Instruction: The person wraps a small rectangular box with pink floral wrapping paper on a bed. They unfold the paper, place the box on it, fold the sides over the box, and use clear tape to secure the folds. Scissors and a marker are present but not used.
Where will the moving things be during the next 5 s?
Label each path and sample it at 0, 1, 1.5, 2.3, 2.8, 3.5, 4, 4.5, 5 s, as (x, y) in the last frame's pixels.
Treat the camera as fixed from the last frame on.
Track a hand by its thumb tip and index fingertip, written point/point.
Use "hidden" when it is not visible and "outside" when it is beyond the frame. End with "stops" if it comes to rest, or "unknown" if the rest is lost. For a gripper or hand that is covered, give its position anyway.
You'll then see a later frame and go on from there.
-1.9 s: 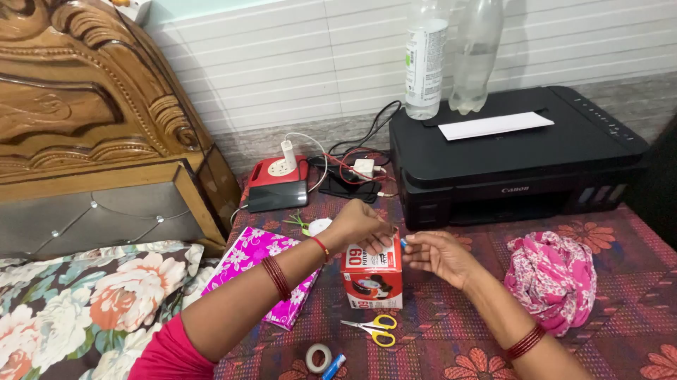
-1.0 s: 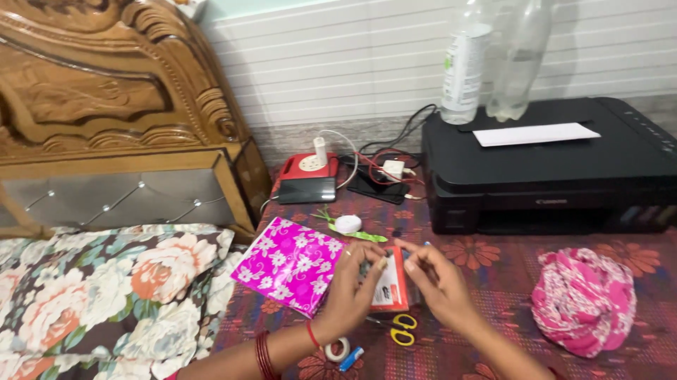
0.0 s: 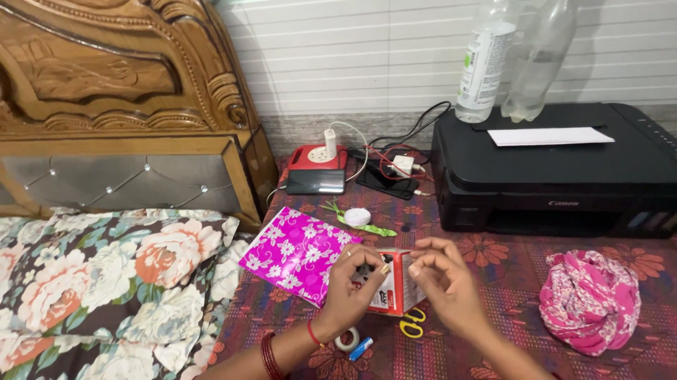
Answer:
red and white cardboard box: (394, 283) (379, 290) (378, 285) (384, 283) (412, 251) (404, 266) stops
left hand: (384, 271)/(378, 270) (368, 305)/(363, 306) (377, 322)/(362, 316) (389, 326)/(378, 315) (428, 284)/(418, 270) (430, 263)/(428, 262) (426, 256)/(418, 259) (423, 254)/(415, 257) (418, 259)/(391, 261)
right hand: (412, 272)/(413, 273) (397, 306)/(402, 298) (374, 337)/(389, 311) (407, 323)/(407, 321) (443, 280)/(443, 280) (448, 274)/(441, 275) (436, 271)/(430, 273) (433, 268)/(430, 274) (429, 271)/(427, 279)

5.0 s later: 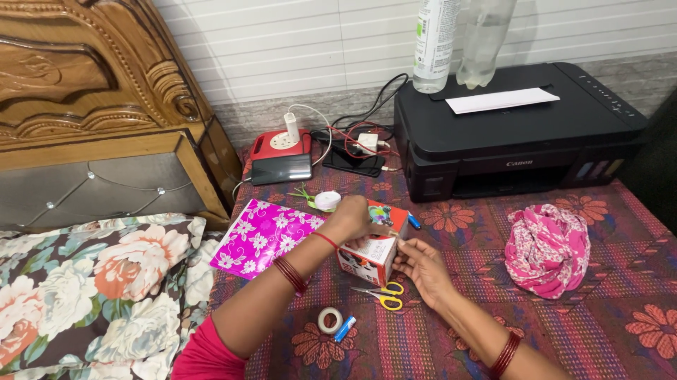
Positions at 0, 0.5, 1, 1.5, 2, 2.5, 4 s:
red and white cardboard box: (374, 244) (382, 245) (382, 233) (400, 245) (384, 242) (394, 248) (497, 252)
left hand: (390, 231)/(364, 237) (396, 221)/(367, 199) (382, 229)/(354, 189) (377, 254)/(370, 202) (368, 276)/(365, 197) (360, 270)/(363, 200) (335, 290)/(344, 283)
right hand: (402, 242)/(401, 250) (409, 245)/(404, 248) (411, 252)/(410, 237) (410, 269)/(417, 232) (395, 281)/(432, 209) (399, 280)/(435, 220) (532, 266)/(514, 212)

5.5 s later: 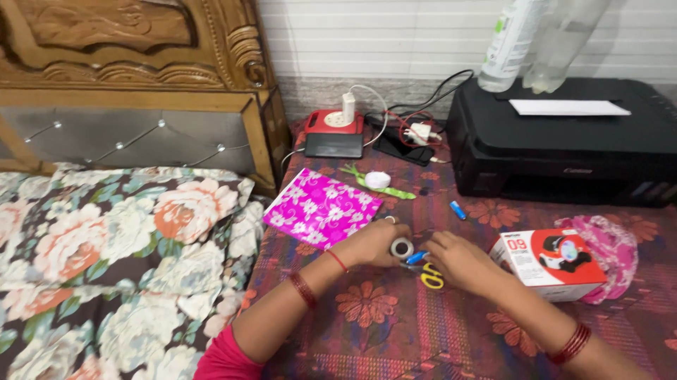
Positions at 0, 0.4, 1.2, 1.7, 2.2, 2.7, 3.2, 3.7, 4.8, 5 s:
pink floral wrapping paper: (322, 208) (322, 208) (322, 208) (325, 220) (314, 204) (315, 199) (365, 220) (376, 227) (408, 243) (409, 241)
roll of clear tape: (401, 248) (430, 198) (428, 184) stops
small blue marker-like tube: (416, 256) (442, 210) (436, 193) stops
yellow-handled scissors: (426, 274) (426, 274) (426, 274) (447, 244) (451, 247) (458, 252) stops
left hand: (399, 259)/(406, 241) (432, 205)/(439, 190) (392, 197)/(399, 177) (339, 254)/(343, 236) (369, 212)/(376, 205) (373, 224)/(383, 218) (380, 246)/(384, 198) (332, 201)/(332, 196) (386, 217)/(393, 215) (391, 218)/(396, 214)
right hand: (428, 264)/(426, 251) (466, 208)/(449, 208) (449, 256)/(451, 235) (459, 255)/(453, 236) (389, 222)/(387, 204) (399, 229)/(392, 222) (431, 201)/(426, 206) (454, 193)/(446, 197) (397, 225)/(410, 204) (404, 224)/(410, 209)

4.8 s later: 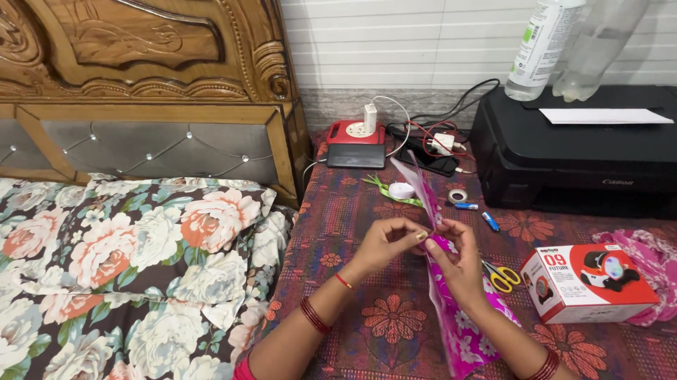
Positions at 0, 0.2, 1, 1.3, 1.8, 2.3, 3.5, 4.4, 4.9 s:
red and white cardboard box: (588, 283) (588, 283) (588, 283) (588, 283) (588, 283) (577, 291) (409, 268) (404, 274) (402, 268)
pink floral wrapping paper: (450, 269) (451, 268) (450, 274) (450, 248) (385, 273) (382, 291) (393, 296) (401, 305) (401, 305)
left hand: (419, 235)/(426, 233) (424, 237)/(430, 232) (441, 265)/(427, 240) (415, 241)/(409, 219) (279, 249)/(281, 229) (292, 265)/(279, 242) (304, 274)/(285, 241) (418, 283)/(425, 263) (438, 290)/(440, 289)
right hand: (431, 244)/(444, 221) (437, 244)/(444, 227) (433, 250)/(442, 256) (471, 226)/(471, 230) (501, 246)/(510, 246) (560, 283)/(616, 247) (421, 303)/(412, 237) (465, 295)/(453, 280) (456, 295)/(457, 286)

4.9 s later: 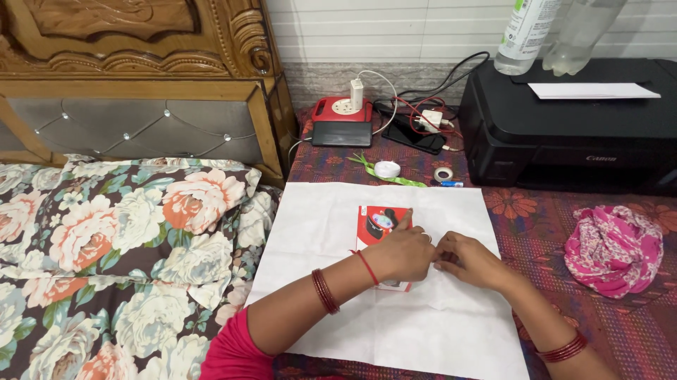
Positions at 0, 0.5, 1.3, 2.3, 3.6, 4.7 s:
left hand: (418, 263)/(421, 262) (421, 264)/(422, 264) (418, 268)/(416, 274) (433, 271)/(428, 273) (411, 286)/(427, 279) (455, 248)/(452, 243)
right hand: (436, 267)/(438, 259) (441, 265)/(442, 257) (448, 272)/(451, 263) (445, 275)/(442, 264) (455, 291)/(458, 284) (463, 233)/(459, 235)

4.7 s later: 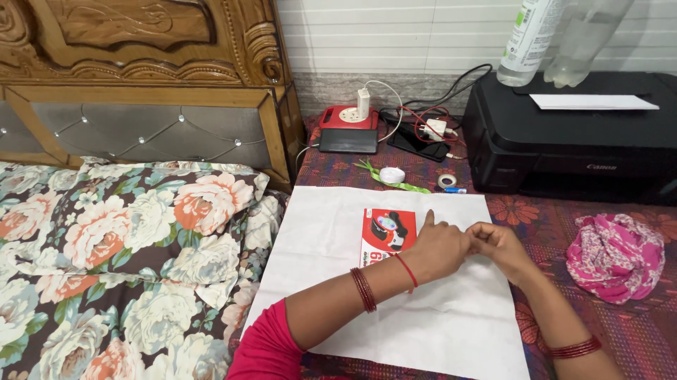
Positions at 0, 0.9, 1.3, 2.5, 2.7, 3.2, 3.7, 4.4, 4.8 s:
pink floral wrapping paper: (385, 280) (385, 280) (385, 280) (385, 280) (386, 286) (379, 264) (384, 255) stops
left hand: (459, 255)/(456, 250) (460, 278)/(462, 264) (468, 296)/(471, 289) (365, 348)/(365, 316) (364, 367)/(374, 332) (367, 316)/(369, 311) (373, 270)/(371, 258) (368, 259)/(363, 257) (368, 258)/(365, 258)
right hand: (467, 241)/(463, 242) (468, 263)/(462, 263) (468, 281)/(452, 270) outside outside (429, 323)/(423, 308) (413, 282)/(409, 261) (425, 268)/(424, 269) (481, 290)/(479, 283)

